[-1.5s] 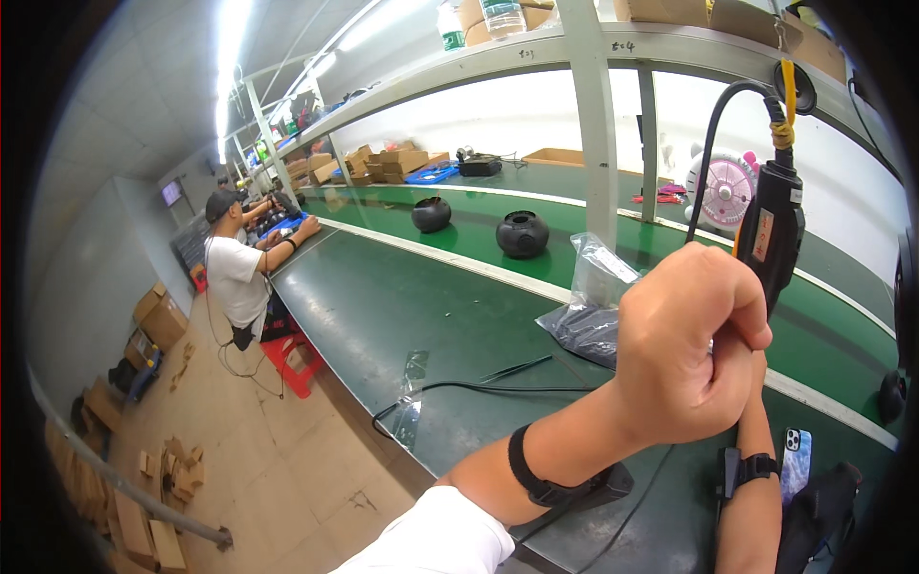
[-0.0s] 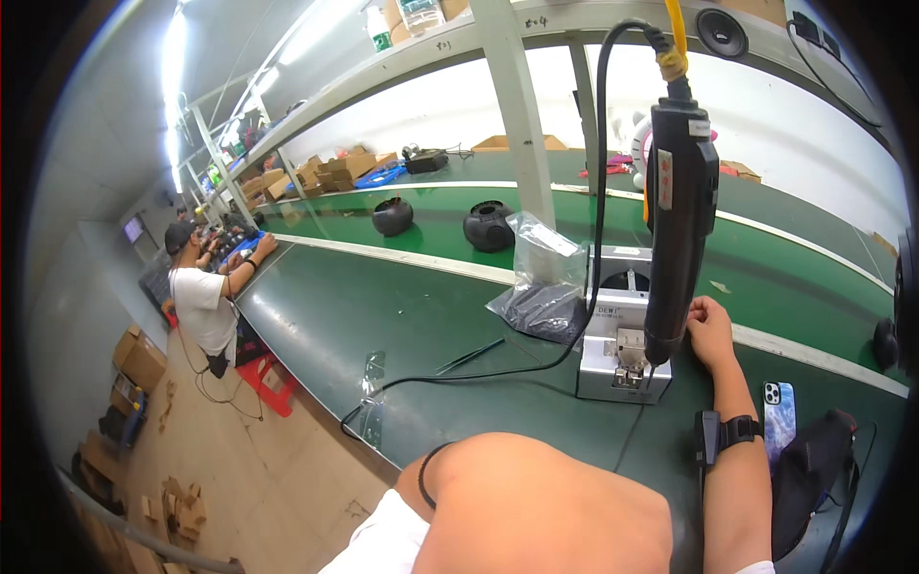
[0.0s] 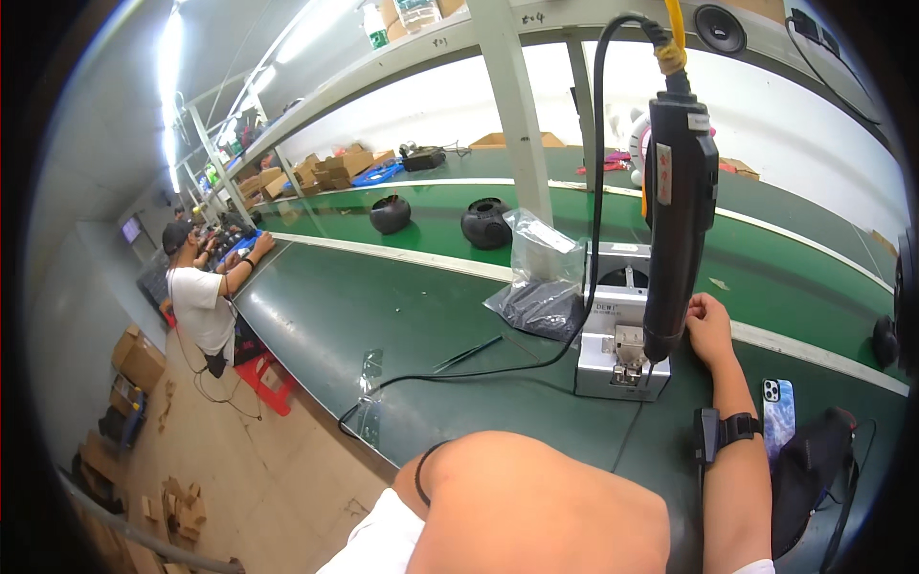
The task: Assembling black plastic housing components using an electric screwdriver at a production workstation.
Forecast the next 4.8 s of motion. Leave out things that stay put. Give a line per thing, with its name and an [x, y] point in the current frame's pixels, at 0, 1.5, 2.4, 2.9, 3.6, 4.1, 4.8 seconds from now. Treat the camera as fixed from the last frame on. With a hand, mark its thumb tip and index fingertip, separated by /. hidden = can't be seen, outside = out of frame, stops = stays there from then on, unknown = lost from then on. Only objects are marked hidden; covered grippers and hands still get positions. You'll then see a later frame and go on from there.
black round plastic housing: [389, 214] [389, 214] [389, 214] [389, 214] [389, 214] [439, 217] [426, 205]
left hand: outside [689, 472]/[814, 564] [796, 537]/[785, 509] [753, 461]/[756, 410] [465, 302]/[451, 299] [444, 211]/[407, 207] [438, 224]/[410, 213]
right hand: [691, 319]/[685, 308] [679, 322]/[674, 310] [693, 318]/[689, 310] [681, 314]/[681, 309] [671, 325]/[673, 324] [677, 345]/[679, 321] [657, 343]/[673, 323]

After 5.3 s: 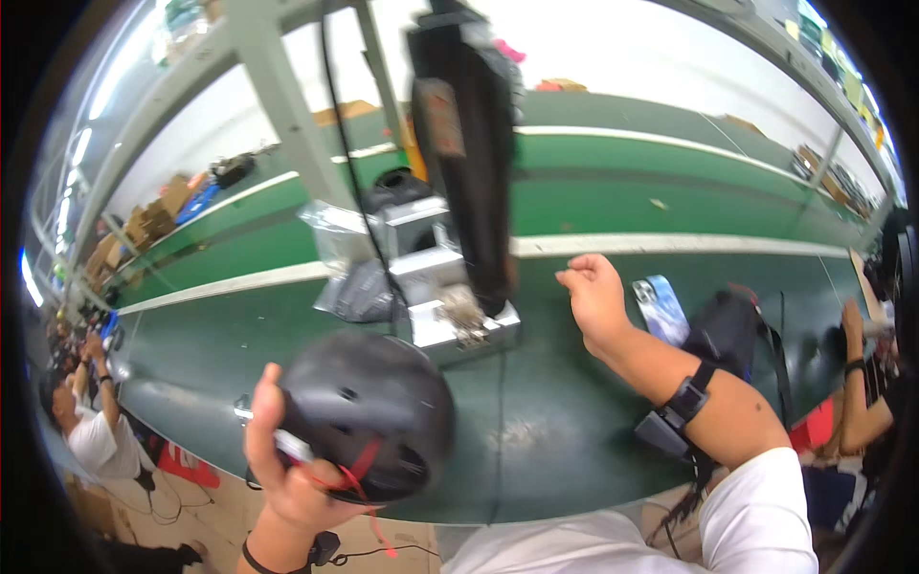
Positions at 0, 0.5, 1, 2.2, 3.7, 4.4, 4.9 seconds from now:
black round plastic housing: [368, 416] [579, 376] [569, 384] [558, 325] [567, 356] [587, 360] [586, 393]
black electric screwdriver: [467, 151] [467, 151] [467, 151] [257, 317] [284, 251] [311, 423] [531, 309]
left hand: [398, 478]/[321, 449] [533, 439]/[527, 441] [476, 259]/[320, 148] [342, 239]/[340, 178] [376, 209]/[384, 151] [467, 386]/[420, 228] [606, 423]/[513, 301]
right hand: [560, 272]/[569, 265] [582, 414]/[555, 329] [544, 452]/[556, 331] [559, 513]/[553, 352] [546, 473]/[560, 337] [536, 458]/[548, 348] [552, 438]/[560, 354]

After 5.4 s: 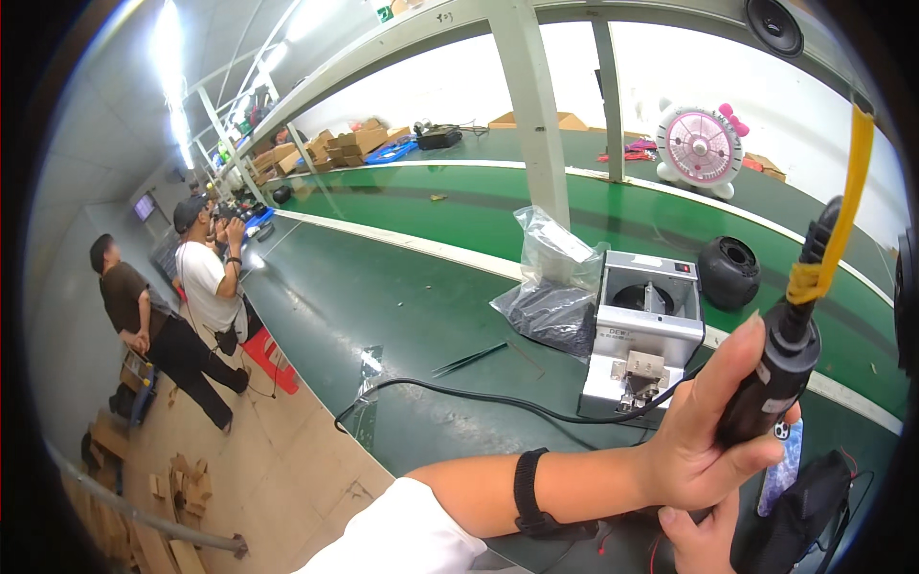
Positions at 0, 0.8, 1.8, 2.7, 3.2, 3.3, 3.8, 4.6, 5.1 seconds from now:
black round plastic housing: [674, 507] [643, 500] [654, 497] [655, 495] [653, 496] [655, 498] [655, 496] stops
black electric screwdriver: [764, 385] [653, 237] [670, 271] [676, 275] [604, 215] [615, 209] [690, 261] [672, 268] [596, 447]
left hand: [764, 472]/[748, 316] [662, 239]/[562, 109] [688, 285]/[606, 164] [693, 292]/[616, 171] [644, 234]/[530, 147] [653, 236]/[565, 146] [715, 285]/[676, 182] [687, 282]/[656, 197] [550, 410]/[634, 236]
right hand: [665, 504]/[719, 436] [611, 548]/[667, 467] [618, 545]/[697, 463] [621, 542]/[696, 463] [619, 541]/[694, 461] [624, 543]/[698, 460] [624, 543]/[697, 458] [624, 539]/[694, 461] [618, 537]/[687, 452]

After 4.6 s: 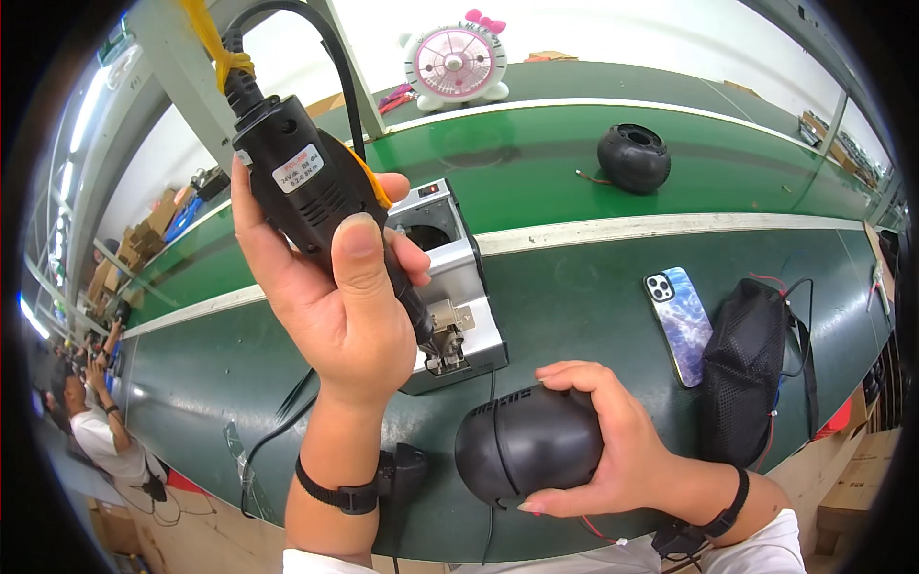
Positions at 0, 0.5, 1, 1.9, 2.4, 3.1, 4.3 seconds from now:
black round plastic housing: [528, 443] [519, 442] [542, 423] [485, 422] [503, 430] [525, 440] [547, 433]
black electric screwdriver: [327, 212] [294, 493] [547, 484] [607, 313] [559, 156] [354, 192] [242, 226]
left hand: [336, 221]/[285, 145] [105, 506]/[100, 282] outside/[569, 334] [670, 435]/[524, 207] [692, 430]/[473, 123] [393, 204]/[341, 149] [220, 329]/[299, 153]
right hand: [528, 502]/[553, 387] [518, 504]/[536, 383] [532, 486]/[557, 373] [449, 495]/[424, 393] [534, 474]/[560, 355] [538, 501]/[567, 381] [564, 461]/[574, 370]

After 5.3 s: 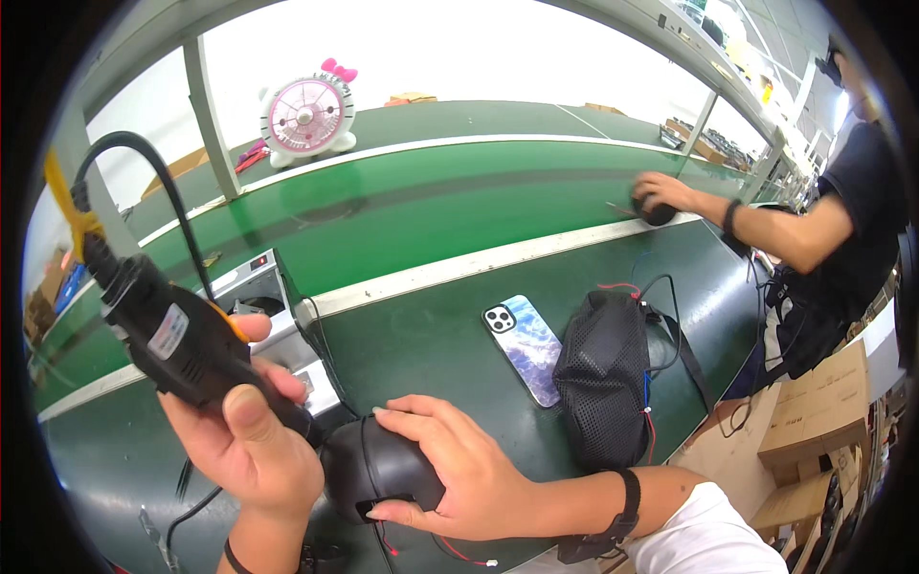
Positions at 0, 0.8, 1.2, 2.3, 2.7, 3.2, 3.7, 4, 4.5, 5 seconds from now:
black round plastic housing: [382, 468] [358, 481] [366, 491] [379, 461] [382, 450] [380, 451] [392, 458] [449, 460] [209, 509] [359, 221]
black electric screwdriver: [198, 352] [104, 287] [152, 293] [172, 406] [207, 380] [198, 386] [205, 426] [91, 392] [60, 343] [60, 343]
left hand: [235, 402]/[201, 320] [143, 294]/[176, 241] [221, 306]/[218, 276] [167, 527]/[292, 373] [204, 482]/[290, 364] [202, 519]/[307, 386] [232, 529]/[306, 382] [138, 461]/[154, 318] [292, 430]/[288, 423] [269, 393]/[256, 385]
right hand: [379, 512]/[386, 414] [401, 514]/[395, 424] [410, 526]/[393, 441] [397, 496]/[405, 403] [395, 488]/[406, 398] [402, 489]/[407, 399] [400, 488]/[406, 397] [403, 462]/[418, 384] [449, 312]/[416, 329] [412, 180]/[432, 204]

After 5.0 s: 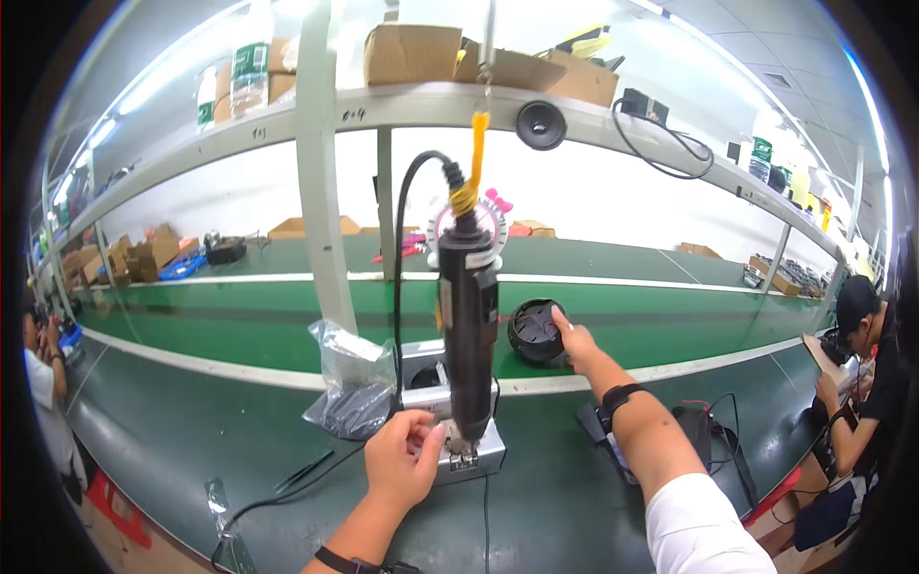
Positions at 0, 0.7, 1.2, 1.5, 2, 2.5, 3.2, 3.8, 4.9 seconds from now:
black round plastic housing: [538, 331] [572, 346] stops
clear water bottle with green label: [251, 65] [251, 65] [251, 65] [251, 65] [251, 65] [251, 65] [251, 65] [252, 57] [417, 545]
left hand: [439, 430]/[429, 422] [387, 414]/[392, 424] [378, 400]/[388, 411] [380, 404]/[376, 409] [358, 433]/[351, 434] [373, 458]/[364, 454] [394, 461]/[388, 455] [249, 80]/[204, 89] outside/[361, 526]
right hand: [552, 309]/[559, 330] [521, 390]/[554, 365] [547, 381]/[561, 369] [552, 379]/[564, 371] [547, 386]/[558, 386] [543, 386]/[560, 388] [542, 395]/[554, 396] [533, 396]/[547, 395] [497, 554]/[499, 510]

